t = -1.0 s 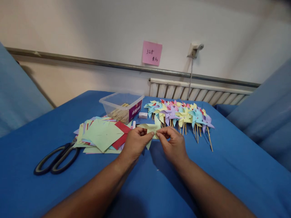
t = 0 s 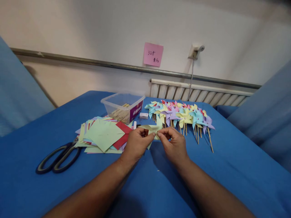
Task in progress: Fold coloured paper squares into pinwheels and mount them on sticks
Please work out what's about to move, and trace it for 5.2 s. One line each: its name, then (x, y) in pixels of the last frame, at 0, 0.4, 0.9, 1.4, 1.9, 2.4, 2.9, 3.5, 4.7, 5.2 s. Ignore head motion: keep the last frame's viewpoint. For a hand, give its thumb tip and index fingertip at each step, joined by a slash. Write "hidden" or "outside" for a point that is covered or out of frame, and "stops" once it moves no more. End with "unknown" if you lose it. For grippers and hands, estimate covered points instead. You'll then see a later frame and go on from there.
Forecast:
light green paper pinwheel: (155, 130) (156, 131) (156, 131) (157, 131) (157, 132) (157, 132) (157, 132) (159, 132) (155, 132) (160, 127)
left hand: (156, 133)/(153, 135) (155, 134)/(155, 133) (156, 134)/(155, 135) (155, 135)/(155, 134) (155, 134)/(154, 137) (155, 133)/(155, 134) (156, 134)/(155, 136) (159, 134)/(156, 133) (157, 134)/(152, 133) (155, 135)/(152, 129)
right hand: (160, 134)/(158, 135) (160, 135)/(158, 137) (158, 134)/(159, 134) (157, 135)/(157, 132) (157, 135)/(157, 133) (157, 135)/(157, 131) (157, 134)/(158, 133) (158, 132)/(158, 130) (155, 135)/(154, 131) (162, 131)/(162, 132)

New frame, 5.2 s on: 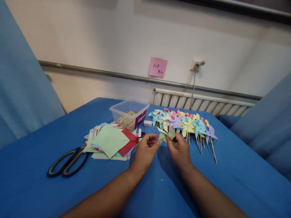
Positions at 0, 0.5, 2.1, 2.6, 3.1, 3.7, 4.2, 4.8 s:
light green paper pinwheel: (165, 135) (158, 131) (161, 162) (164, 162) (150, 136) (158, 138) stops
wooden stick: hidden hidden hidden hidden (154, 139) (161, 164) (164, 154) (167, 155)
left hand: (160, 143)/(158, 136) (162, 140)/(160, 135) (171, 155)/(168, 159) (169, 159)/(168, 160) (155, 137)/(152, 142) (159, 137)/(156, 141) (159, 137)/(156, 139) (161, 140)/(157, 141)
right hand: (167, 139)/(167, 139) (162, 146)/(158, 134) unknown

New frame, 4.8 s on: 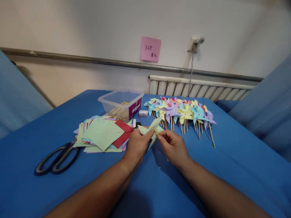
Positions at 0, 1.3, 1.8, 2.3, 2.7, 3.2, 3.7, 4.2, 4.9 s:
wooden stick: (162, 145) (158, 148) stops

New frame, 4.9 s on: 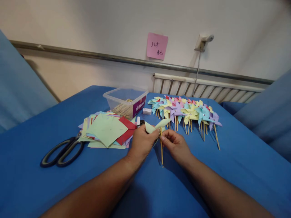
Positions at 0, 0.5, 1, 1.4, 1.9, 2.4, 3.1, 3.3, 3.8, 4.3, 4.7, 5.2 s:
wooden stick: (161, 147) (161, 147) (160, 147) (161, 147) (161, 147) (161, 147) (161, 147) (161, 147) (161, 146) (164, 136) (163, 136) (164, 147)
right hand: (160, 137)/(162, 141) (160, 137)/(162, 141) (160, 137)/(162, 141) (159, 137)/(161, 141) (159, 136)/(161, 142) (159, 136)/(161, 141) (159, 138)/(162, 142) (159, 138)/(162, 142) (160, 136)/(163, 140) (170, 126)/(170, 133) (168, 129)/(165, 133) (162, 132)/(160, 138)

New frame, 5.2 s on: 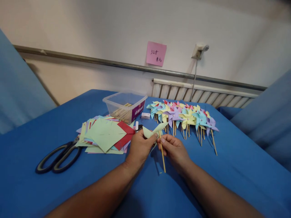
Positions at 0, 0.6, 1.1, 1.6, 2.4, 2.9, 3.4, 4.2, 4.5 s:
wooden stick: (162, 153) (163, 152) (161, 151) (160, 151) (159, 151) (158, 151) stops

